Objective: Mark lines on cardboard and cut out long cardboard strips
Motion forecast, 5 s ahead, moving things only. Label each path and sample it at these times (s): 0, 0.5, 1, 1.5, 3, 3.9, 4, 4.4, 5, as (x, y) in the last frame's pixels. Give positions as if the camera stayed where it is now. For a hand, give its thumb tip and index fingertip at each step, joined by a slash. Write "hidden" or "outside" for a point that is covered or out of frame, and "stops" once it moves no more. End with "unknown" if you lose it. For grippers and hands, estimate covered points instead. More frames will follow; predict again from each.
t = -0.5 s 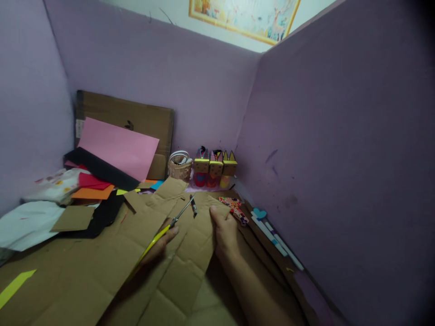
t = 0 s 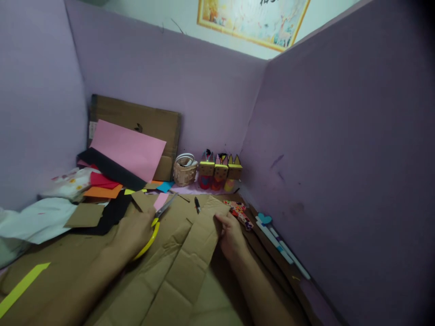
red and yellow scissors: (156, 220) (120, 208) (103, 212) stops
bunch of long cardboard strips: (188, 263) (197, 253) (197, 247) (185, 253) (187, 251) (201, 240) stops
left hand: (157, 221)/(149, 218) (117, 212)/(111, 210) (133, 221)/(128, 226) (152, 228)/(155, 231) (194, 246)/(195, 233) (207, 272)/(205, 254) (207, 270)/(206, 255) (202, 252)/(205, 253) (198, 244)/(198, 249)
right hand: (215, 214)/(215, 208) (214, 216)/(215, 211) (211, 217)/(214, 213) (210, 216)/(212, 213) (189, 223)/(189, 219) (201, 215)/(203, 210) stops

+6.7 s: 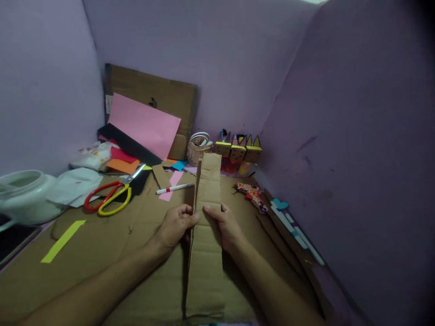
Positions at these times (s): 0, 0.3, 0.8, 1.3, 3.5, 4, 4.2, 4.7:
bunch of long cardboard strips: (207, 231) (205, 232) (207, 222) (216, 210) (235, 208) (225, 211) (234, 225) (198, 230)
left hand: (205, 215)/(196, 216) (207, 222)/(199, 217) (203, 209)/(198, 218) (215, 245)/(214, 232) unknown
right hand: (204, 207)/(204, 202) (202, 208)/(204, 202) (207, 204)/(207, 202) (219, 193)/(219, 193) (308, 181)/(288, 168) (294, 178)/(281, 174) (282, 180)/(269, 176) (205, 182)/(205, 177)

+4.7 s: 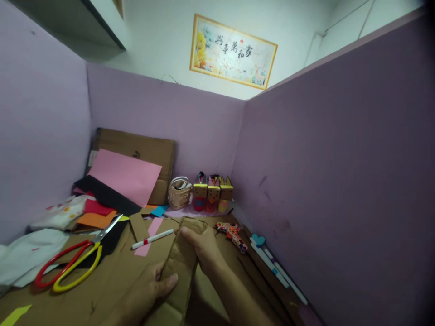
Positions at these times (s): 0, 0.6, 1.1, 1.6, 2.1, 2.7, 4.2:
bunch of long cardboard strips: (176, 285) (181, 281) (183, 283) (166, 295) (166, 295) (175, 303) (171, 290)
left hand: (185, 272)/(190, 271) (189, 280)/(195, 267) (188, 281)/(194, 273) (183, 270)/(185, 259) (184, 272)/(187, 254) (190, 294)/(196, 274) (180, 304)/(188, 291)
right hand: (182, 228)/(183, 223) (195, 227)/(186, 226) (197, 227)/(187, 227) (196, 220)/(187, 239) (183, 236)/(183, 243) (188, 236)/(188, 228) (193, 230)/(195, 222)

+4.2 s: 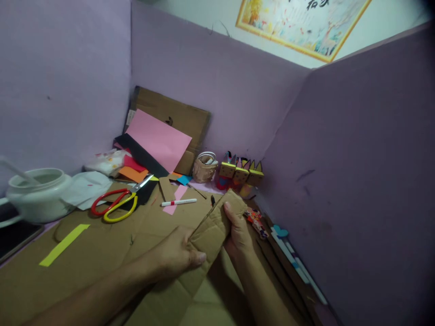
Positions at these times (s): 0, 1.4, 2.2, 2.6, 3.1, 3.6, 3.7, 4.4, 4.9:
bunch of long cardboard strips: (199, 249) (211, 248) (242, 234) (242, 232) (234, 229) (224, 236) (222, 237) (224, 236) (215, 224)
left hand: (210, 264)/(215, 255) (204, 271)/(208, 262) (202, 259)/(203, 259) (202, 260)/(203, 256) (205, 260)/(205, 259) (207, 263)/(200, 254) (209, 261)/(201, 256) (203, 260)/(200, 250) (198, 251)/(197, 241)

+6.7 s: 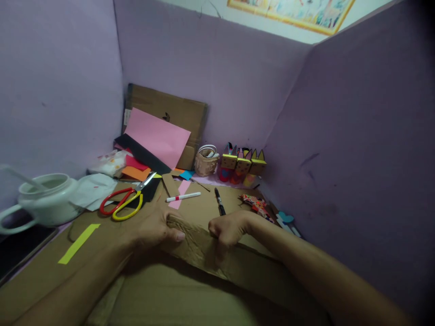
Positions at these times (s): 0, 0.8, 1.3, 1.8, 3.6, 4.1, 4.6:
bunch of long cardboard strips: (238, 263) (230, 210) (229, 216) (230, 213) (224, 215) (233, 218) (238, 210)
left hand: (185, 242)/(187, 230) (195, 221)/(192, 213) (197, 225)/(197, 218) (197, 227)/(199, 226) (188, 228)/(181, 222) unknown
right hand: (220, 274)/(221, 259) (226, 212)/(217, 212) (233, 211)/(226, 206) (229, 214)/(225, 206) (251, 198)/(255, 202) (292, 201)/(291, 205) (243, 217)/(238, 216)

